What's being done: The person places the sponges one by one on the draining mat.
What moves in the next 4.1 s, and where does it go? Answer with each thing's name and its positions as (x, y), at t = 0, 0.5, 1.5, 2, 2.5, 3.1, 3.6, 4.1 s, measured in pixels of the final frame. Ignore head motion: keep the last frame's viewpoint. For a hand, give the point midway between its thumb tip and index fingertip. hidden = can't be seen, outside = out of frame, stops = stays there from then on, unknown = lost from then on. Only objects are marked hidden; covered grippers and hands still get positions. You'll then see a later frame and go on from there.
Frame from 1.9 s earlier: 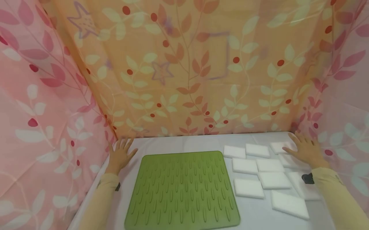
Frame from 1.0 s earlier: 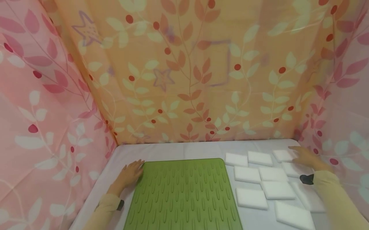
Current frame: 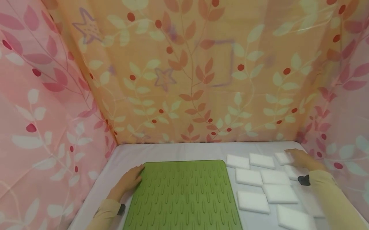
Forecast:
white rectangular sponge: (285, 158) (285, 153) (273, 148) (262, 147) (246, 149) (234, 152) (225, 155) (217, 161)
right hand: (289, 159) (290, 155) (276, 151) (264, 149) (248, 151) (234, 154) (225, 157) (217, 162)

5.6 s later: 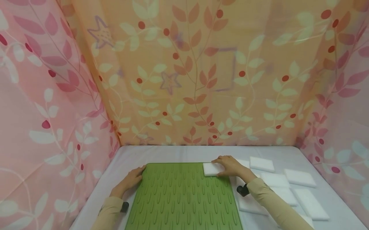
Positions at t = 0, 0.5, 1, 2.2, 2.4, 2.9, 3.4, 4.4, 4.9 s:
right hand: (214, 170) (216, 167) (226, 161) (247, 160) (252, 160) (265, 162) (275, 165) (290, 176) (292, 178)

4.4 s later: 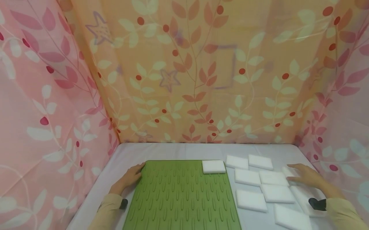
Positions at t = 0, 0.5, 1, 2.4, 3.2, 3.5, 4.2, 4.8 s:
white rectangular sponge: (296, 174) (294, 174) (294, 169) (280, 160) (266, 157) (260, 157) (246, 158) (236, 159)
right hand: (288, 174) (290, 176) (292, 172) (277, 160) (263, 158) (255, 158) (241, 159) (231, 160)

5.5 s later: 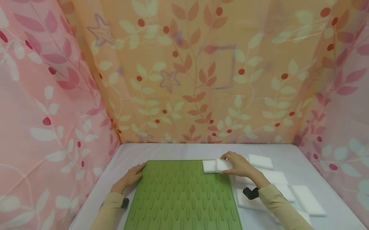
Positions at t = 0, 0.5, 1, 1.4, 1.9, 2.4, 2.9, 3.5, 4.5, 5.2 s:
white rectangular sponge: (225, 165) (219, 170) (216, 176) (216, 178) stops
right hand: (221, 168) (214, 172) (210, 178) (210, 180) (209, 181) (210, 180) (216, 174) (229, 170) (246, 169) (262, 170)

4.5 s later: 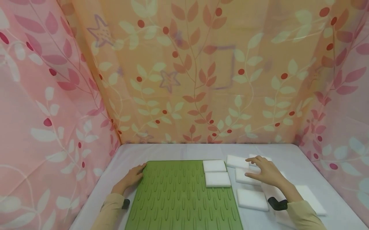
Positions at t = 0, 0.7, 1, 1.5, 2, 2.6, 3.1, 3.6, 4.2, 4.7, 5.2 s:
white rectangular sponge: (311, 199) (311, 199) (311, 199) (311, 199) (311, 199) (311, 199) (311, 199) (309, 199) (305, 189) (308, 191) (305, 184)
right hand: (246, 169) (262, 170) (270, 173) (283, 178) (295, 184) (307, 194) (309, 198) (308, 198) (305, 190) (309, 191) (307, 186)

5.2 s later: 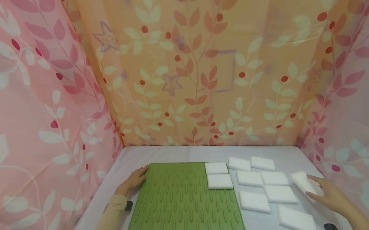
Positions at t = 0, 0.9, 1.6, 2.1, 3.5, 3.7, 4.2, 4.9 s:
white rectangular sponge: (307, 185) (280, 175) (260, 172) (251, 172) (230, 184) (228, 186) (223, 191) (223, 194)
right hand: (309, 187) (279, 177) (261, 175) (252, 175) (231, 186) (229, 188) (223, 194) (225, 196)

